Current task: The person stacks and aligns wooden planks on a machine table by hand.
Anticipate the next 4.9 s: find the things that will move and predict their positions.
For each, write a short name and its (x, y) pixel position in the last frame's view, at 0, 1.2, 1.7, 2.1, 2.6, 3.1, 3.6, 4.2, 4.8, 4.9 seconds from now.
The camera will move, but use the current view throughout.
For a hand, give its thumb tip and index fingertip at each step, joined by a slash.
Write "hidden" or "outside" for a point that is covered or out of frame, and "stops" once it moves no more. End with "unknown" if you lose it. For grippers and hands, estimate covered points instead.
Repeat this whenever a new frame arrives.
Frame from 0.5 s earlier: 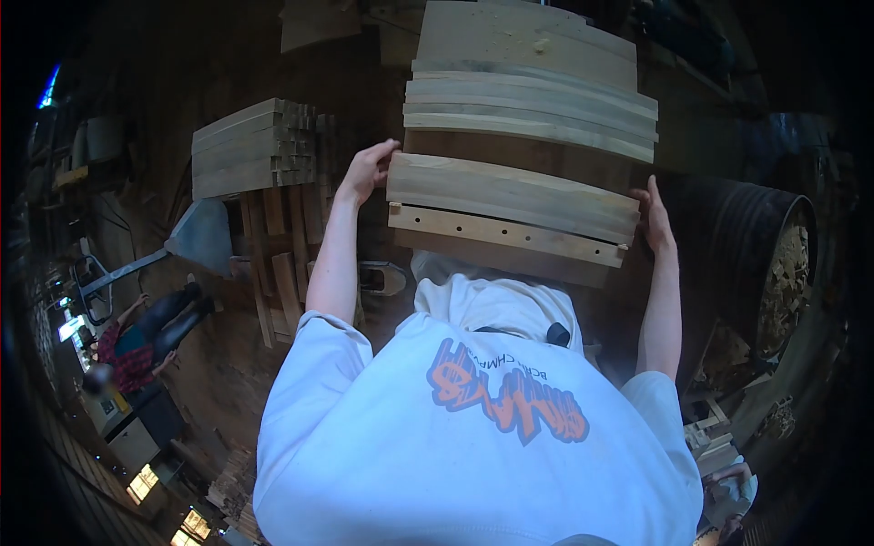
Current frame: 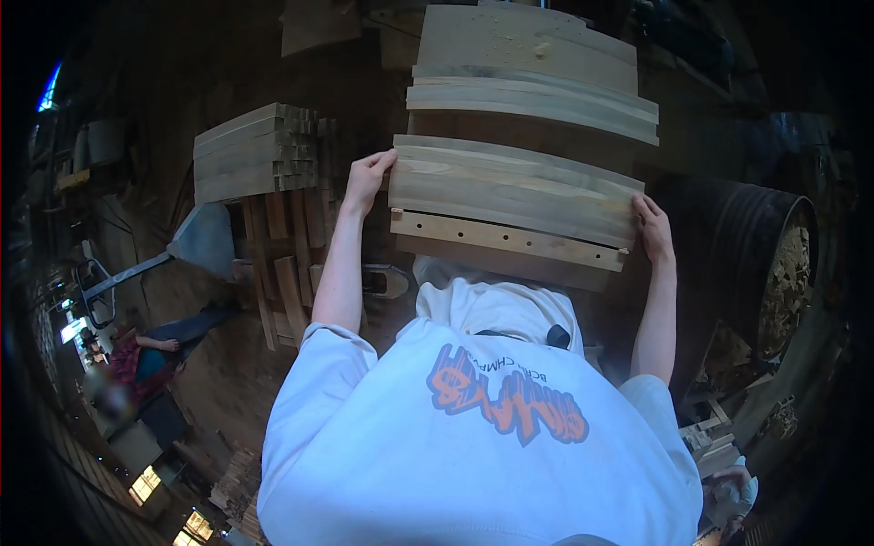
second bundle of wooden planks: (533, 105) (532, 104) (519, 138) (516, 141) (507, 150) (507, 150) (507, 150) (512, 134) (522, 134) (522, 134)
third bundle of wooden planks: (534, 85) (534, 85) (534, 85) (534, 85) (526, 122) (518, 119) (522, 107) stops
left hand: (393, 152)/(399, 154) (408, 98)/(409, 104) (393, 126)/(399, 123) (393, 107)/(409, 114) (403, 107)/(401, 110) (403, 114)/(400, 115) (410, 107)/(406, 115) (403, 128)/(403, 135) (396, 161)/(396, 158) (396, 166)/(395, 163)
right hand: (637, 196)/(631, 191) (644, 128)/(641, 137) (638, 166)/(632, 166) (642, 148)/(635, 154) (646, 156)/(635, 158) (644, 155)/(631, 157) (650, 154)/(641, 156) (651, 167)/(647, 171) (645, 193)/(641, 202) (647, 196)/(642, 201)

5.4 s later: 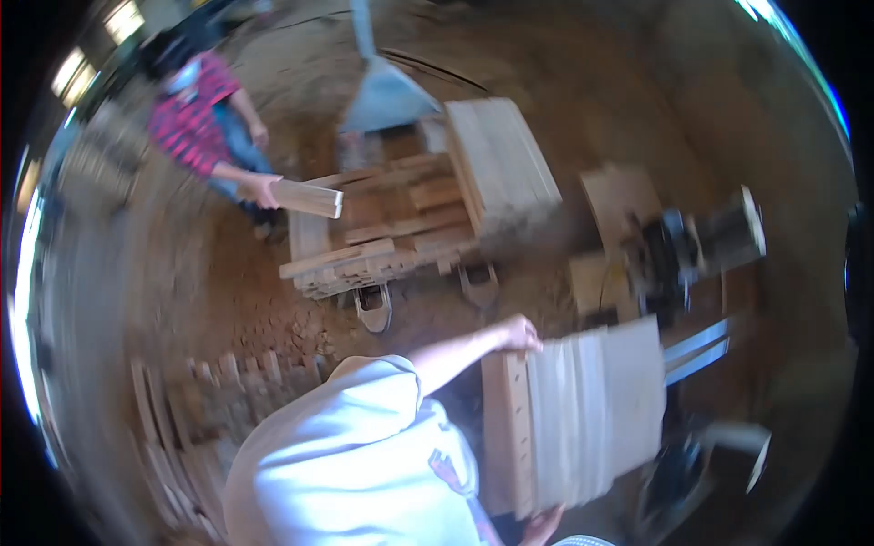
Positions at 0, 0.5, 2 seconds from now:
first bundle of wooden planks: (563, 425) (563, 425) (685, 373)
second bundle of wooden planks: (582, 419) (582, 419) (703, 364)
third bundle of wooden planks: (598, 415) (598, 415) (714, 358)
sliding wooden machine table with fence: (582, 418) (589, 419) (700, 365)
left hand: (541, 352)/(535, 342) (526, 350)/(526, 349) (712, 357)/(718, 350)
right hand: (561, 505)/(555, 497) (537, 520)/(538, 514) (690, 362)/(699, 368)

